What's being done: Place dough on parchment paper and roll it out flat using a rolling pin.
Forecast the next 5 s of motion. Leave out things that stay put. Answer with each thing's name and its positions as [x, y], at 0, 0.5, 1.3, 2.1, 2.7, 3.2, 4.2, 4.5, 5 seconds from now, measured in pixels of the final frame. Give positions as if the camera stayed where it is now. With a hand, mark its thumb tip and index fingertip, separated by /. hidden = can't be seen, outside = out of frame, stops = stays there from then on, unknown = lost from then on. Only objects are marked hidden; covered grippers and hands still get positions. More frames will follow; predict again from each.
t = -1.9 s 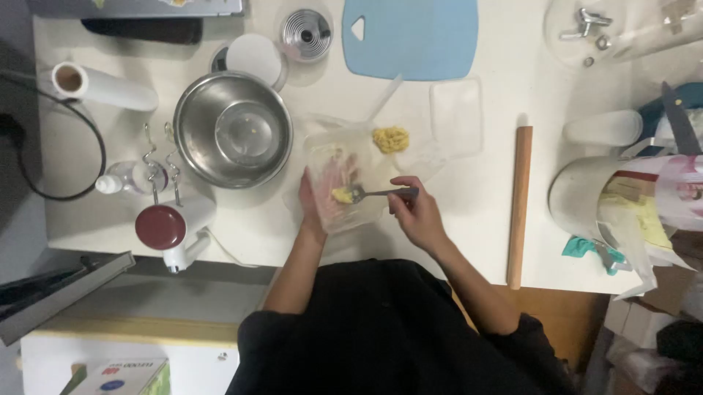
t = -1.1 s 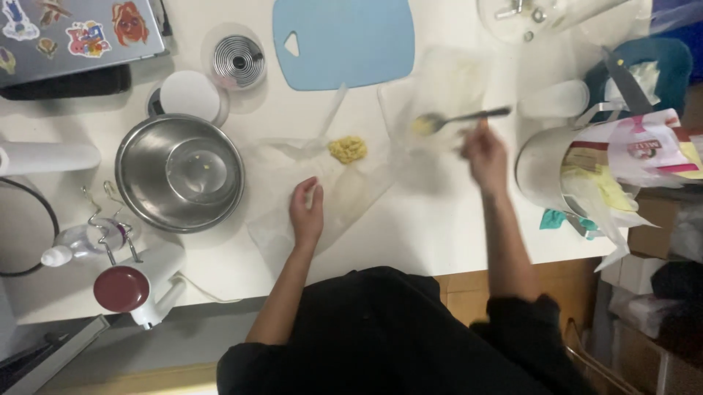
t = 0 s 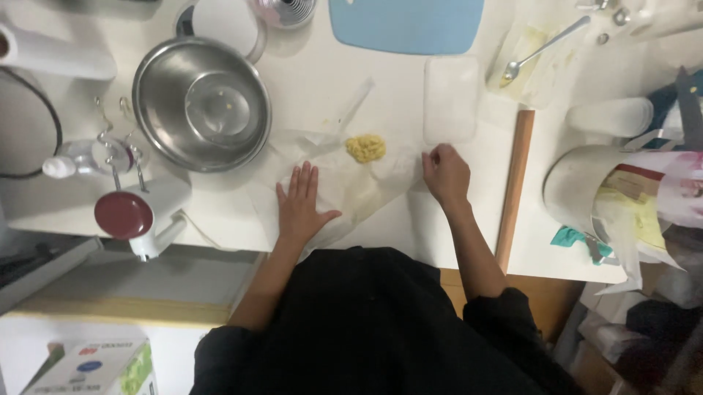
sheet of parchment paper: [341, 184] [317, 194] [311, 202] [318, 220] [333, 204] [361, 193] [373, 185] [405, 181] [410, 165]
yellow dough: [366, 148] [361, 156] [360, 161] [367, 163] [369, 159] [375, 153] [383, 137] [407, 140] [419, 124]
left hand: [340, 215]/[312, 168] [337, 214]/[299, 168] [282, 238]/[238, 228] [286, 246]/[252, 240] [383, 255]/[378, 250] [374, 99]/[385, 83] [364, 82]/[372, 85] [398, 82]/[406, 85] [344, 164]/[340, 161]
right hand: [424, 158]/[432, 164] [387, 137]/[392, 136] [374, 218]/[365, 211] [410, 180]/[436, 170] [431, 192]/[436, 186] [444, 187]/[444, 185] [458, 198]/[455, 197] [510, 186]/[504, 185] [461, 207]/[454, 199]

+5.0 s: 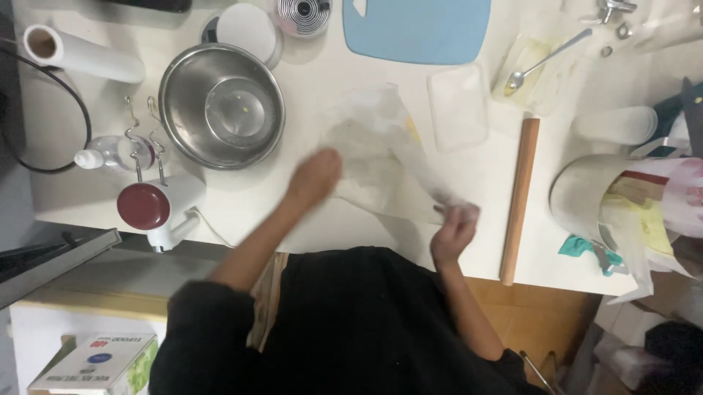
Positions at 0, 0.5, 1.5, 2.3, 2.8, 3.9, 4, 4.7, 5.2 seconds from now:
sheet of parchment paper: [390, 159] [370, 170] [353, 187] [366, 186] [368, 196] [385, 172] [386, 175] [385, 165] [394, 152]
yellow dough: [411, 129] [392, 164] [372, 172] [383, 164] [395, 172] [356, 179] [363, 181] [363, 165] [369, 179]
wooden rolling pin: [518, 201] [518, 201] [518, 201] [518, 201] [518, 201] [491, 217] [450, 214] [385, 202] [415, 233]
left hand: [337, 167]/[333, 164] [357, 248]/[365, 240] [297, 156]/[294, 149] [372, 114]/[366, 111] [402, 179]/[398, 145] [411, 209]/[420, 186] [423, 209]/[433, 183] [350, 197]/[358, 184] [380, 159]/[384, 119]
right hand: [449, 208]/[443, 200] [438, 218]/[426, 206] [353, 257]/[338, 241] [423, 213]/[427, 217] [440, 208]/[444, 212] [488, 244]/[500, 239] [458, 239]/[469, 228] [402, 216]/[408, 200] [426, 250]/[434, 238]

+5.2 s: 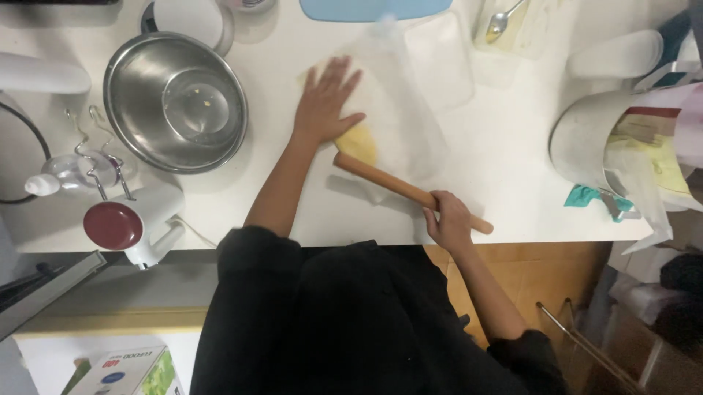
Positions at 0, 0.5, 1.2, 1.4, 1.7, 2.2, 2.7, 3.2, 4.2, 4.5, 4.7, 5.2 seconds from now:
sheet of parchment paper: [379, 110] [338, 106] [338, 106] [338, 106] [338, 106] [338, 109] [326, 124] [314, 146] [336, 155] stops
yellow dough: [357, 144] [357, 141] [357, 141] [357, 141] [357, 141] [353, 130] [348, 145] [320, 186] [332, 165] stops
wooden rolling pin: [413, 193] [371, 175] [369, 142] [367, 132] [367, 106] [381, 107] [419, 89] [294, 195] [345, 189] [347, 165] [348, 149] [346, 135]
left hand: [363, 119]/[361, 73] [293, 138]/[269, 112] [331, 152]/[309, 119] [332, 123]/[303, 92] [326, 71]/[298, 36] [398, 166]/[386, 125] [351, 190]/[363, 172] [364, 207]/[363, 188] [316, 202]/[294, 175] [317, 161]/[294, 128] [316, 129]/[291, 93] [308, 127]/[284, 98]
right hand: [426, 209]/[433, 195] [377, 179]/[377, 165] [367, 147]/[385, 108] [367, 118]/[384, 81] [382, 64]/[392, 34] [395, 118]/[402, 99] [434, 121]/[444, 108] [325, 205]/[319, 184] [347, 199]/[349, 166] [355, 145]/[359, 116] [360, 112]/[365, 88] [351, 137]/[347, 113]

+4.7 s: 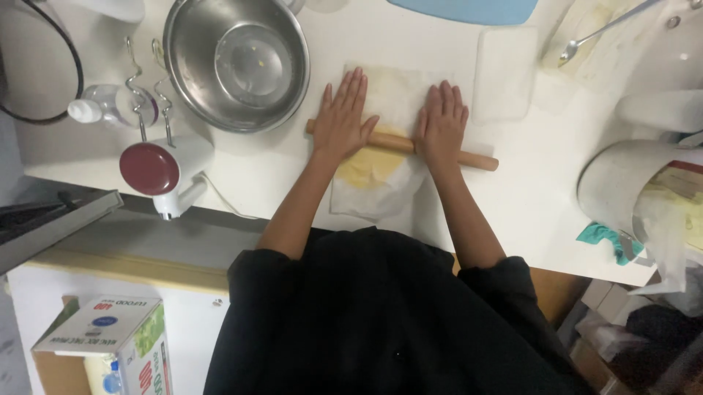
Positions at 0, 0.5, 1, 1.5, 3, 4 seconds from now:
wooden rolling pin: [402, 145] [406, 131] [410, 112] [401, 141] [392, 156] [397, 124]
left hand: [376, 117]/[362, 75] [368, 113]/[352, 78] [375, 56]/[370, 30] [403, 212]/[413, 188] [362, 236]/[371, 215] [397, 242]/[410, 213]
right hand: [424, 111]/[435, 88] [408, 133]/[411, 109] [426, 83]/[431, 69] [399, 147]/[397, 130] [356, 160]/[371, 131] [396, 108]/[401, 113]

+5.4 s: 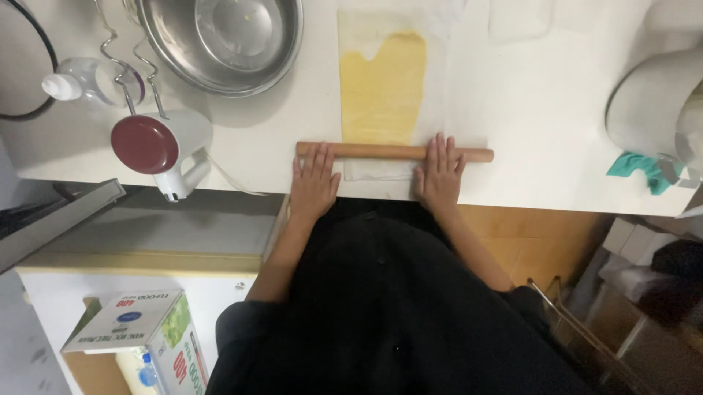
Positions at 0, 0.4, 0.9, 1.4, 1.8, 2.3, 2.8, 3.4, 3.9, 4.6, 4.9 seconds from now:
sheet of parchment paper: [391, 93] [391, 93] [411, 88] [435, 88] [435, 88] [435, 88] [435, 88] [435, 88] [437, 80] [409, 89] [378, 88]
yellow dough: [381, 99] [381, 99] [403, 94] [446, 97] [446, 97] [446, 97] [446, 97] [446, 97] [442, 90] [407, 91] [375, 90]
wooden rolling pin: [395, 153] [398, 161] [530, 149] [445, 153] [446, 135] [450, 113] [468, 73] [482, 48] [513, 84] [499, 109] [441, 118]
left hand: [338, 174]/[328, 147] [326, 164]/[331, 150] [399, 179]/[425, 153] [413, 179]/[420, 172] [410, 135]/[404, 90] [422, 70]/[421, 24] [443, 54]/[428, 4] [427, 26]/outside [398, 101]/[406, 66] [389, 137]/[423, 130] [336, 130]/[341, 117]
right hand: [418, 166]/[435, 139] [412, 170]/[415, 152] [527, 176]/[540, 170] [453, 167]/[463, 150] [450, 139]/[482, 113] [485, 87]/[509, 56] [488, 65]/[521, 32] [489, 55]/[500, 33] [517, 93]/[520, 75] [491, 120]/[501, 98] [429, 126]/[428, 109]

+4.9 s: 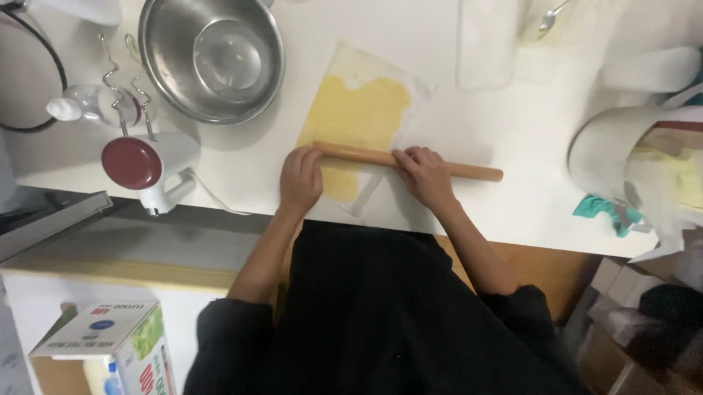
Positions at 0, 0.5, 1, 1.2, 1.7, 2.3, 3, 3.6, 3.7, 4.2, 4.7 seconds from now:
sheet of parchment paper: [357, 129] [349, 126] [349, 126] [349, 126] [349, 126] [342, 124] [346, 158] [346, 158] [346, 158] [347, 155] [392, 125]
yellow dough: [351, 132] [342, 131] [342, 131] [342, 131] [342, 131] [334, 120] [344, 141] [344, 141] [344, 141] [345, 141] [383, 121]
wooden rolling pin: [408, 161] [377, 159] [382, 115] [381, 113] [381, 90] [385, 97] [405, 169] [410, 127] [411, 121] [408, 113] [430, 116]
left hand: [314, 165]/[319, 154] [333, 171]/[324, 142] [340, 84]/[319, 45] [333, 95]/[314, 62] [332, 72]/[308, 37] [354, 155]/[346, 123] [340, 194]/[338, 173] [364, 113]/[338, 79] [364, 93]/[340, 56] [363, 167]/[365, 140] [368, 172]/[338, 146]
right hand: [397, 168]/[395, 152] [370, 164]/[365, 145] [377, 78]/[397, 46] [380, 86]/[391, 52] [380, 63]/[397, 26] [390, 107]/[393, 88] [411, 173]/[404, 157] [406, 101]/[423, 64] [411, 84]/[426, 47] [399, 124]/[397, 103] [435, 128]/[440, 106]

